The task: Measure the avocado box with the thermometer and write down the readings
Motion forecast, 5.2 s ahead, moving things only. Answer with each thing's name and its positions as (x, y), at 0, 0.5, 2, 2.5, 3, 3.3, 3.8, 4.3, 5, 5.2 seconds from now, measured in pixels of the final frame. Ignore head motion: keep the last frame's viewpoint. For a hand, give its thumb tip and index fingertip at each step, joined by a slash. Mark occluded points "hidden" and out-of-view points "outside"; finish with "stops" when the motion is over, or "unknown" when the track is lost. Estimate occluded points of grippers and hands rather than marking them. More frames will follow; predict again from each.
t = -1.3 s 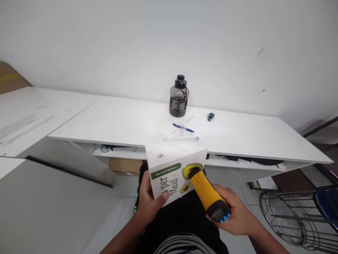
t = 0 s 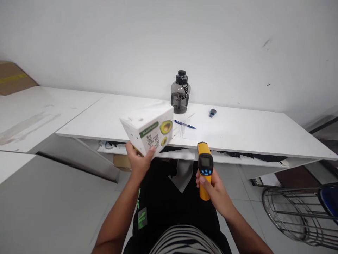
white avocado meal box: (149, 128) (141, 116) stops
yellow infrared thermometer: (205, 165) (200, 161) (176, 152) (158, 126) stops
blue pen: (185, 124) (185, 124) (185, 124) (185, 124) (181, 123) (185, 116) (192, 128) stops
left hand: (153, 147)/(137, 140) (148, 126)/(134, 123) (151, 131)/(132, 129) stops
right hand: (201, 177)/(198, 171) (196, 169)/(194, 165) (171, 161)/(182, 148) (153, 130)/(161, 122) (183, 123)/(186, 124) (188, 120)/(187, 117) (184, 123)/(182, 123) (184, 126)/(190, 132) stops

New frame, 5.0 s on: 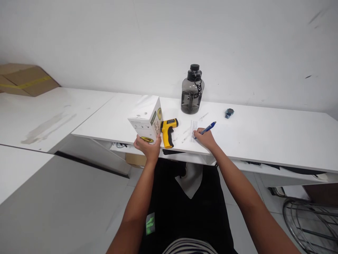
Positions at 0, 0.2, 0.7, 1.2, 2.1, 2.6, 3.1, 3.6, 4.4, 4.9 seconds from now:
blue pen: (206, 130) (207, 130) (206, 129) (207, 129) (208, 129) (209, 129) (210, 131) (205, 132) (190, 125) (191, 123)
right hand: (195, 132)/(202, 137) (195, 131)/(201, 136) (195, 132)/(202, 136) (196, 131)/(203, 136) (196, 131)/(203, 136) (197, 130)/(202, 136) (196, 126)/(196, 134) (196, 127)/(196, 127) (202, 126)/(199, 121) (171, 127)/(177, 127)

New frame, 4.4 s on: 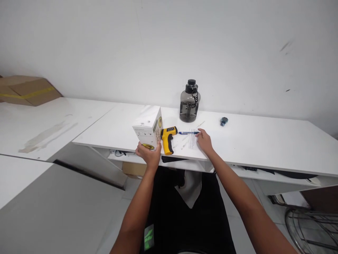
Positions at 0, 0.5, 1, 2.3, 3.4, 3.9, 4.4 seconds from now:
white avocado meal box: (148, 127) (148, 128) (149, 133) (173, 182) (172, 186) (172, 187) (170, 189)
yellow infrared thermometer: (168, 138) (168, 138) (169, 137) (208, 204) (209, 220) (211, 223) (211, 226)
left hand: (159, 142)/(141, 140) (157, 143)/(141, 140) (155, 148)/(141, 145) (159, 210)/(152, 182) (158, 222)/(148, 189) (158, 226)/(148, 189) (156, 231)/(148, 191)
right hand: (200, 133)/(197, 129) (171, 135)/(177, 135) (160, 152)/(166, 141) (217, 246)/(205, 220) outside/(204, 228) outside/(202, 226) outside/(204, 232)

